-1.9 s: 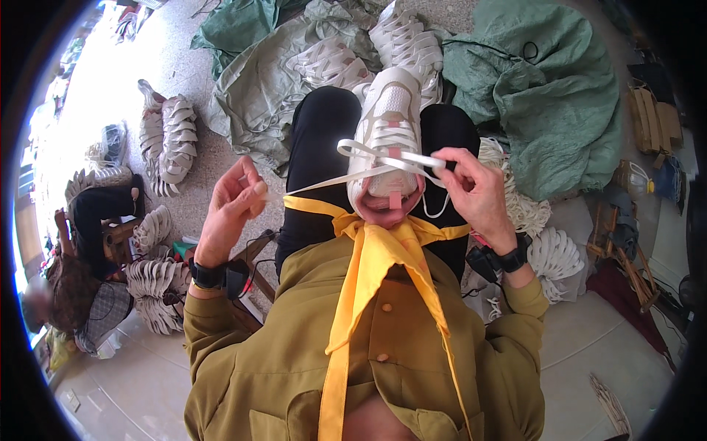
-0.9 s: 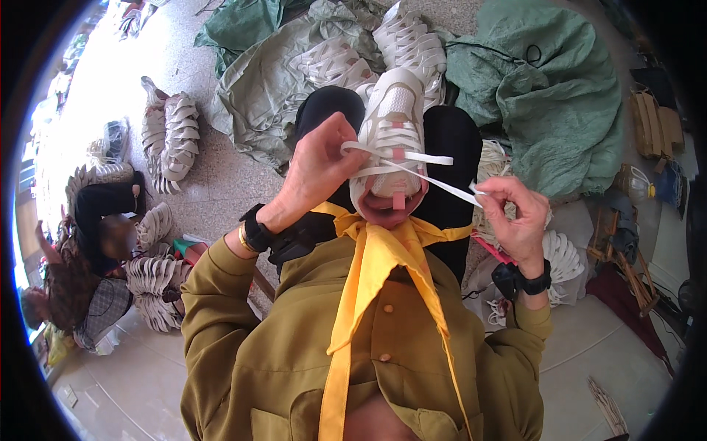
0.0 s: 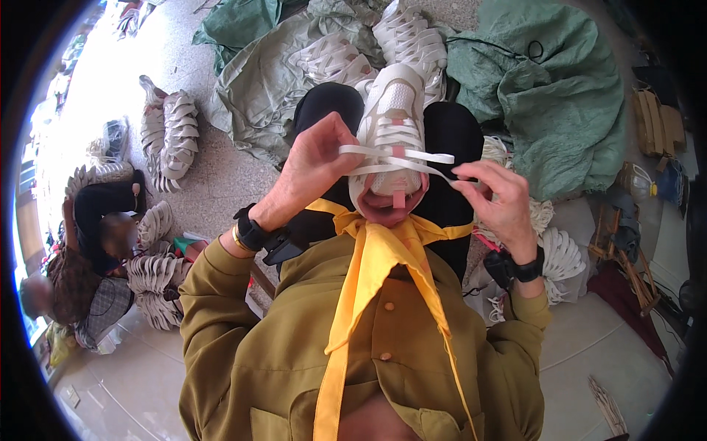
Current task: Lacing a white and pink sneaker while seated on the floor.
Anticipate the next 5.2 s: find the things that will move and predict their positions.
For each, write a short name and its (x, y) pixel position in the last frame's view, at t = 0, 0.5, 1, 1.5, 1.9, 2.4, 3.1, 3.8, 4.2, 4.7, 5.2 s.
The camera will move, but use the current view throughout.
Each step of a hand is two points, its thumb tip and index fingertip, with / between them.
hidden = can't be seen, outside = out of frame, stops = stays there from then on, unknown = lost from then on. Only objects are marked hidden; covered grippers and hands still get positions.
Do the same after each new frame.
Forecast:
left hand: (358, 153)/(349, 146) (362, 155)/(356, 148) (364, 159)/(358, 151) (365, 163)/(358, 153) (363, 160)/(358, 150) (345, 175)/(327, 155) (286, 173)/(280, 172) (277, 194)/(273, 186) (332, 175)/(329, 168) (337, 183)/(336, 169) (335, 170)/(331, 163)
right hand: (458, 183)/(463, 171) (425, 172)/(428, 165) (434, 179)/(418, 161) (433, 181)/(410, 160) (446, 177)/(436, 163) (458, 174)/(455, 162) (515, 192)/(514, 184) (484, 187)/(484, 192) (471, 171)/(465, 168) (437, 164)/(439, 160) (434, 163)/(438, 157)

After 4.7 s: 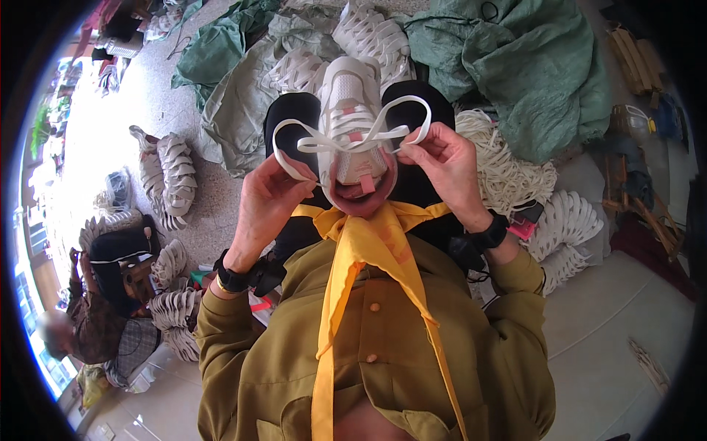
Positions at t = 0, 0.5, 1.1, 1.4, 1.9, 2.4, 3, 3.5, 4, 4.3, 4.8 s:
left hand: (310, 183)/(307, 171) (306, 172)/(302, 165) (304, 171)/(300, 166) (302, 169)/(298, 165) (306, 164)/(301, 156) (323, 161)/(315, 153) (344, 168)/(345, 143) (337, 170)/(325, 157) (337, 173)/(327, 155) (330, 166)/(327, 153) (332, 166)/(325, 151)
right hand: (406, 144)/(408, 140) (403, 143)/(405, 137) (397, 146)/(400, 140) (395, 146)/(398, 140) (399, 145)/(402, 138) (409, 147)/(410, 143) (406, 147)/(408, 140) (408, 150)/(427, 147) (404, 161)/(402, 143) (405, 166)/(397, 155) (357, 206)/(360, 202)

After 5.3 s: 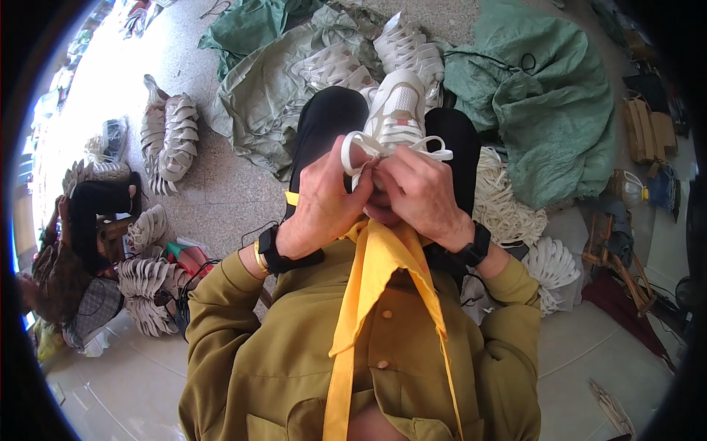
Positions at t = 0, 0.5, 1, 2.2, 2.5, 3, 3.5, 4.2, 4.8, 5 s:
white and pink sneaker upper: (395, 132) (395, 146) (394, 147) (394, 147) (394, 147) (395, 144) (346, 121) (324, 53) (299, 88) (236, 47)
white shoelace: (395, 143) (396, 155) (395, 155) (394, 159) (394, 159) (393, 154) (322, 120) outside hidden (99, 110)
white and pink sneaker upper: hidden hidden hidden hidden hidden hidden (406, 141) (385, 151) (388, 144) (389, 142)
left hand: (368, 167)/(363, 154) (370, 166)/(363, 159) (360, 169)/(353, 161) (344, 150)/(332, 155) (346, 155)/(328, 154) (384, 226)/(382, 214) (332, 187)/(321, 169) (305, 165)/(239, 66) (134, 222)/(82, 108) (123, 164)/(81, 50)
right hand: (381, 174)/(387, 171) (427, 218)/(430, 217) (437, 162)/(438, 160) (441, 176)/(448, 172) (453, 170)/(461, 162) (426, 175)/(435, 174) (432, 168)/(439, 164) (395, 201)/(386, 177) (395, 188)/(394, 162) (391, 185)/(392, 160)

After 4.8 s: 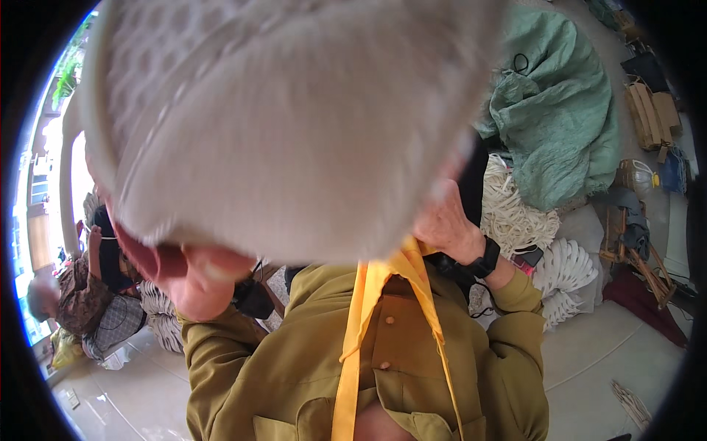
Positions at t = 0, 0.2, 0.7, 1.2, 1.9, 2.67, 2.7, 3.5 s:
white and pink sneaker upper: (287, 121) (229, 96) (247, 37) (386, 139) hidden hidden hidden hidden
white shoelace: (69, 176) (128, 148) (285, 118) (372, 119) hidden hidden hidden hidden
white and pink sneaker upper: (386, 161) (386, 158) (524, 169) (545, 121) (403, 149) (399, 149) stops
left hand: (160, 233)/(110, 144) (152, 190)/(104, 100) (226, 59)/(221, 46) (376, 203)/(382, 186) (386, 204)/(393, 177) (378, 173)/(371, 152) (378, 173)/(371, 154) (368, 185)/(366, 165)
right hand: (395, 201)/(390, 178) (392, 199)/(389, 176) (588, 203)/(572, 182) (572, 182)/(561, 162) (423, 217)/(428, 194) (411, 213)/(409, 177) (411, 214)/(409, 177) (398, 230)/(398, 189)

